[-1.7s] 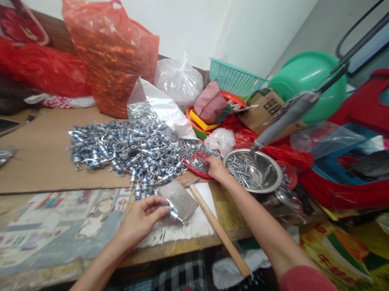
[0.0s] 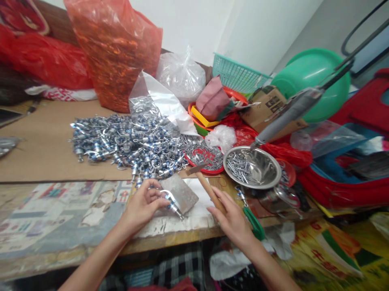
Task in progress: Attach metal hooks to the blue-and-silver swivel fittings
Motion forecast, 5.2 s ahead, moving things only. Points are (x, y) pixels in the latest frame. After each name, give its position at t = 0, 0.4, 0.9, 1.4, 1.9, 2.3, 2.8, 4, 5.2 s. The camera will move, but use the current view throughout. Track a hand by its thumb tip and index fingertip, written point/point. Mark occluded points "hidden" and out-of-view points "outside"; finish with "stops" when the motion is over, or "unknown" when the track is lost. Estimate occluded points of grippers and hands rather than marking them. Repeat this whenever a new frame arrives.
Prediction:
wooden-handled hammer: (211, 193) (200, 210) (200, 206) (219, 200) (219, 200) (219, 200) (219, 200) (219, 200) (212, 194)
blue-and-silver swivel fitting: (174, 207) (172, 207) (173, 206) (178, 201) (173, 199) (170, 200) (176, 201) (173, 205) (174, 206)
left hand: (168, 200)/(159, 189) (169, 199)/(157, 188) (169, 199)/(160, 187) (170, 198)/(171, 199) (171, 202)/(171, 190) (170, 200)/(173, 203) (172, 201)/(173, 205) (173, 204)/(166, 178) (172, 206)/(165, 178)
right hand: (210, 206)/(208, 187) (210, 225)/(198, 205) (205, 216)/(196, 197) (204, 162)/(198, 162) (182, 181)/(179, 181) (176, 199)/(170, 197) (188, 210)/(176, 208) (204, 161)/(200, 161) (209, 199)/(204, 184)

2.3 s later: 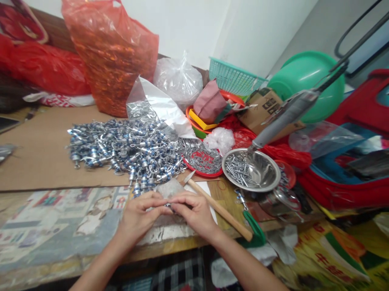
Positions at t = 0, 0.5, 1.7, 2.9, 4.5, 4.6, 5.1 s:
wooden-handled hammer: (218, 207) (218, 207) (218, 207) (212, 199) (224, 210) stops
blue-and-silver swivel fitting: (168, 206) (174, 207) (171, 211) (172, 213) outside stops
blue-and-silver swivel fitting: hidden hidden hidden hidden (129, 193) (126, 193) (176, 205)
left hand: (169, 206)/(172, 209) (171, 207)/(172, 212) (171, 211)/(165, 183) (171, 212)/(164, 183) (136, 198)/(133, 191) (129, 197)/(127, 191) (173, 207)/(171, 192)
right hand: (174, 205)/(168, 204) (186, 216)/(174, 214) (203, 164)/(199, 165) (208, 204)/(203, 189) (201, 163)/(199, 163) (203, 161)/(201, 159) (180, 190)/(181, 178)

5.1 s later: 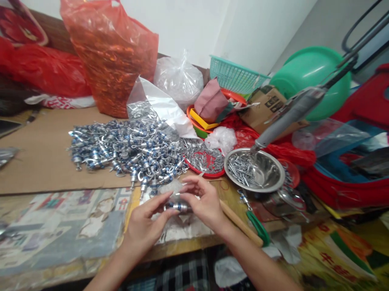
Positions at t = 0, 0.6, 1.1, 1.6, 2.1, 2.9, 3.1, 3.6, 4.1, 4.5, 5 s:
blue-and-silver swivel fitting: (178, 207) (173, 210) (183, 211) (178, 217) (177, 223) (176, 219) (175, 217) (176, 216) (174, 225) (175, 227) (176, 235)
left hand: (175, 208)/(173, 193) (174, 212)/(167, 184) (173, 212)/(176, 214) (169, 223)/(175, 219) (175, 219)/(174, 209) (173, 211)/(168, 194) (173, 213)/(171, 198) (175, 219)/(171, 199) (172, 220)/(177, 215) (171, 222)/(178, 222) (178, 217)/(181, 233)
right hand: (182, 192)/(183, 179) (177, 209)/(181, 189) (181, 219)/(183, 201) (188, 228)/(176, 224) (175, 233)/(181, 223) (211, 169)/(204, 167) (210, 168)/(203, 165) (179, 209)/(175, 216) (182, 222)/(178, 224) (183, 227)/(179, 227) (176, 224)/(180, 231)

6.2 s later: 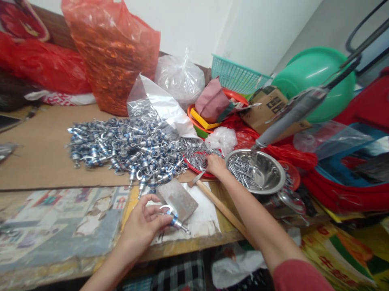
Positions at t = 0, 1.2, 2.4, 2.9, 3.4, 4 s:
wooden-handled hammer: (221, 208) (221, 208) (217, 203) (225, 228) (218, 207) (218, 207)
blue-and-silver swivel fitting: (176, 221) (175, 221) (173, 218) (175, 219) (173, 216) (174, 210)
left hand: (175, 214)/(160, 202) (171, 216)/(158, 200) (172, 216)/(159, 200) (172, 216)/(159, 201) (170, 212)/(169, 211) (171, 213)/(170, 200)
right hand: (209, 165)/(206, 162) (168, 210)/(165, 208) (212, 208)/(208, 191) (217, 233)/(202, 214) (211, 179)/(204, 175) (189, 181)/(192, 172)

